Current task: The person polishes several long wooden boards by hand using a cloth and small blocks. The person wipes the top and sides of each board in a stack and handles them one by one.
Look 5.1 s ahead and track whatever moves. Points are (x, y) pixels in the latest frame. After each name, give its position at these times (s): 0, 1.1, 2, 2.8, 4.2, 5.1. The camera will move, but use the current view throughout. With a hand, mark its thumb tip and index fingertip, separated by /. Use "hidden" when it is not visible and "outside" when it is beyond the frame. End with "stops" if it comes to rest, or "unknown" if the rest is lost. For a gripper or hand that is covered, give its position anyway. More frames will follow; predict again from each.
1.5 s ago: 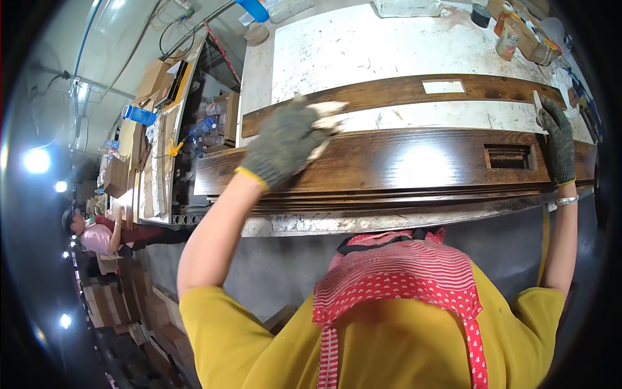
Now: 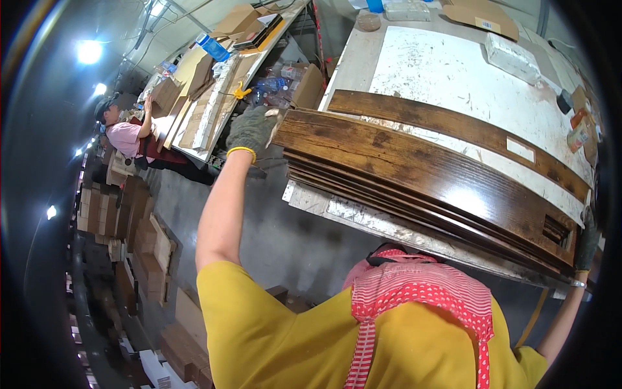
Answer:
stained cream cloth: (275, 121) (260, 110) hidden hidden (500, 122) hidden
small white and brown block: (587, 202) (582, 197) (595, 221) hidden hidden hidden
long slotted wooden board: (437, 178) (437, 178) (437, 178) (437, 178) (437, 178) (544, 229)
left hand: (281, 112)/(271, 112) (252, 91)/(256, 82) (537, 214)/(536, 198) (539, 216)/(535, 199) (523, 124)/(524, 115) unknown

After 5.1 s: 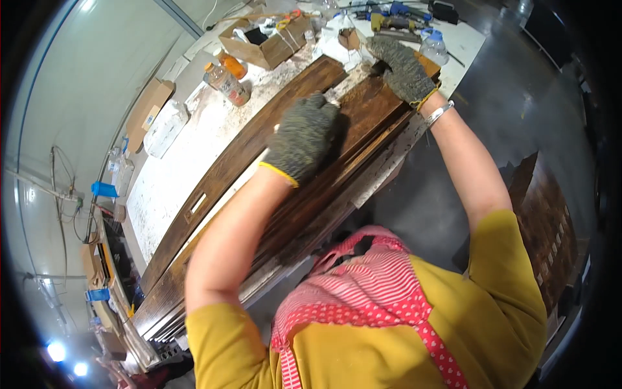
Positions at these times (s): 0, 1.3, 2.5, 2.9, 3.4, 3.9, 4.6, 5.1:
stained cream cloth: (277, 129) hidden (134, 287) (255, 230) (271, 239) (274, 240) (268, 239) (272, 131)
small white and brown block: (363, 47) outside (337, 82) (455, 70) (417, 47) (443, 75) (461, 87) (443, 62)
long slotted wooden board: (277, 194) (211, 192) (376, 76) stops
left hand: (331, 126)/(328, 119) (154, 239)/(148, 236) (104, 295)/(100, 284) (237, 188)/(233, 165) (274, 178)/(264, 167) (266, 181)/(254, 170) (244, 178)/(241, 169) (277, 57)/(264, 65)
right hand: (386, 66)/(365, 46) outside (347, 84)/(341, 76) (445, 91)/(447, 70) (426, 55)/(417, 41) (450, 76)/(436, 66) (464, 85)/(450, 79) (450, 78)/(442, 55)

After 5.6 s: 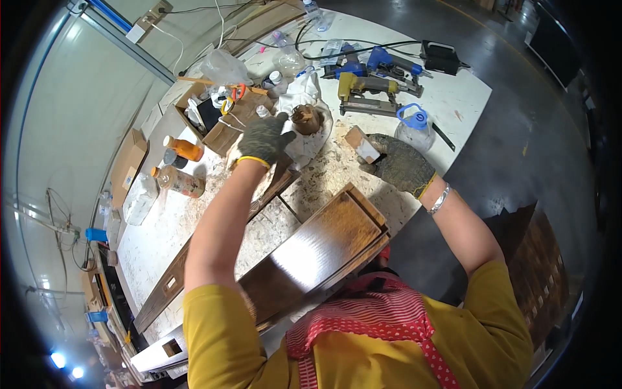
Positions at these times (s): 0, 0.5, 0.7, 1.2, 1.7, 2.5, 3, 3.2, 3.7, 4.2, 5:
stained cream cloth: (236, 158) (245, 148) (285, 155) (283, 159) (286, 162) (301, 163) (289, 167) (255, 164) (178, 323) (184, 310) (146, 341)
small white and brown block: (363, 145) (338, 135) (330, 115) (306, 106) (311, 115) (309, 120) (344, 124) (391, 154) (402, 231) (292, 300) (283, 314)
small flat applicator stick: hidden hidden (296, 116) (288, 119) (283, 116) (298, 119) (283, 115) hidden hidden hidden hidden
left hand: (288, 133)/(282, 125) (296, 121)/(290, 123) (289, 118)/(282, 121) (272, 129)/(274, 128) (271, 138)/(276, 127) (286, 131)/(288, 136) (282, 114)/(265, 111) (240, 122)/(238, 109) (149, 299)/(147, 290) (178, 314)/(166, 303) (135, 338)/(134, 336)
right hand: (369, 151)/(361, 144) (351, 126)/(340, 126) (337, 121)/(334, 118) (306, 114)/(305, 101) (318, 106)/(314, 107) (312, 109)/(308, 108) (351, 126)/(341, 123) (397, 169)/(391, 145) (401, 246)/(406, 222) (309, 309)/(303, 292) (277, 320)/(273, 311)

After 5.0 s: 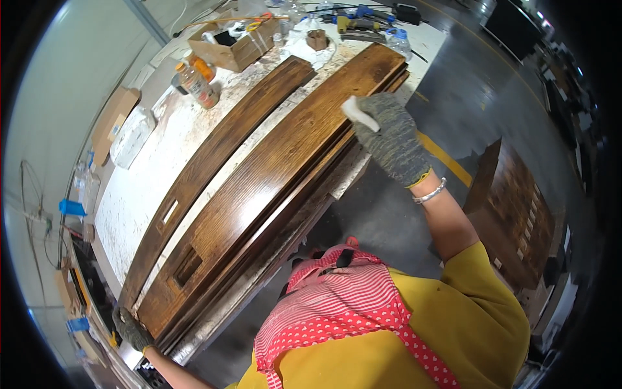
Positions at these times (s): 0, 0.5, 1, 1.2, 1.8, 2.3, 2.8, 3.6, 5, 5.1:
stained cream cloth: (135, 314) (138, 309) (143, 310) (143, 307) (142, 306) (123, 356) (127, 359) (132, 363) (139, 362) (140, 361)
small white and brown block: (359, 113) (288, 181) (238, 241) (204, 283) (172, 313) (163, 329) (163, 329) (160, 325) (136, 368) (135, 366)
left hand: (120, 309)/(118, 309) (122, 308)/(119, 307) (133, 307)/(130, 301) (132, 304)/(128, 297) (129, 304)/(125, 296) (108, 345)/(104, 338) (123, 352)/(118, 343) (123, 351)/(120, 344) (131, 352)/(124, 343) (132, 352)/(125, 343)
right hand: (350, 131)/(348, 114) (291, 205)/(283, 188) (245, 259)/(228, 243) (224, 295)/(204, 284) (189, 320)/(180, 309) (175, 337)/(166, 329) (172, 335)/(163, 329) (169, 335)/(161, 328) (145, 371)/(135, 367) (144, 371)/(135, 367)

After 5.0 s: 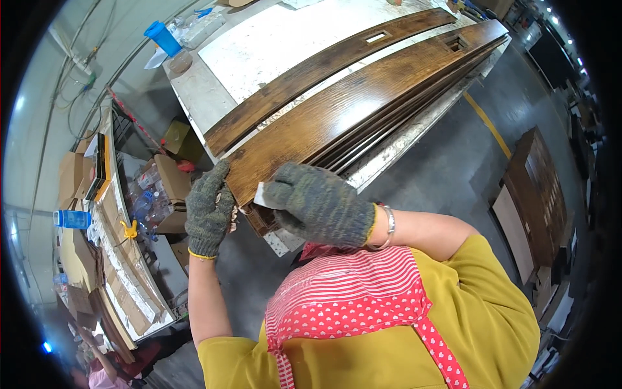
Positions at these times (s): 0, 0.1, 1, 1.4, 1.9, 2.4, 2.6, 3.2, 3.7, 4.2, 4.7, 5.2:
stained cream cloth: (233, 216) (235, 216) (249, 244) (246, 240) (248, 233) (244, 231) (237, 235) (273, 243) (297, 176) (333, 165) (363, 159) (379, 145)
small white and brown block: (263, 195) (279, 179) (227, 188) (225, 173) (218, 146) (245, 145) (341, 79) (383, 53) (420, 35) (372, 54) (397, 42) (410, 49)
long slotted wooden board: (350, 101) (350, 101) (350, 101) (350, 101) (350, 101) (350, 101) (350, 101) (350, 101) (363, 88) (369, 103) (370, 115) (375, 123)
left hand: (225, 191)/(223, 167) (227, 191)/(224, 167) (320, 220)/(311, 178) (312, 206)/(299, 182) (311, 207)/(300, 190) (305, 210)/(296, 190) (305, 210)/(293, 183) (297, 192)/(293, 172) (332, 123)/(316, 123) (337, 123)/(318, 129) (351, 113)/(331, 118) (356, 103)/(338, 115)
right hand: (284, 207)/(269, 189) (296, 197)/(286, 177) (245, 176)/(227, 174) (231, 161)/(221, 166) (226, 151)/(220, 140) (252, 143)/(258, 136) (332, 84)/(341, 82) (378, 58)/(384, 59) (423, 36)/(421, 32) (383, 52)/(365, 47) (405, 42)/(391, 40) (416, 46)/(406, 46)

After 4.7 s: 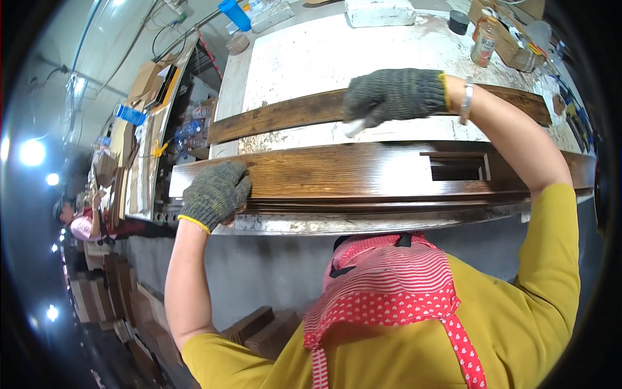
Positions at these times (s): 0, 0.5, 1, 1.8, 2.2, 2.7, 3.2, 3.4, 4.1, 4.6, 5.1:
stained cream cloth: (229, 217) (252, 215) (256, 212) (358, 216) (352, 215) (491, 221) (479, 229) (475, 230) (463, 232) (459, 230) (579, 201)
small white and brown block: (354, 127) (380, 141) (392, 139) (500, 146) (502, 133) (552, 149) (545, 152) (571, 157) (579, 161) (594, 144) (589, 144)
long slotted wooden board: (379, 172) (388, 177) (390, 174) (465, 176) (471, 171) (524, 175) (516, 177) (513, 180) (507, 184) (504, 175) (581, 179)
left hand: (248, 180)/(243, 173) (257, 175)/(248, 174) (255, 171)/(246, 169) (354, 168)/(336, 169) (355, 165)/(337, 162) (492, 183)/(482, 178) (479, 175)/(464, 177) (476, 177)/(460, 180) (464, 177)/(448, 181) (461, 176)/(448, 177) (588, 195)/(592, 179)
right hand: (361, 131)/(353, 120) (393, 140)/(381, 134) (407, 137)/(391, 132) (508, 147)/(496, 142) (513, 135)/(499, 126) (556, 150)/(546, 143) (549, 150)/(543, 146) (575, 157)/(570, 153) (581, 159)/(577, 155) unknown

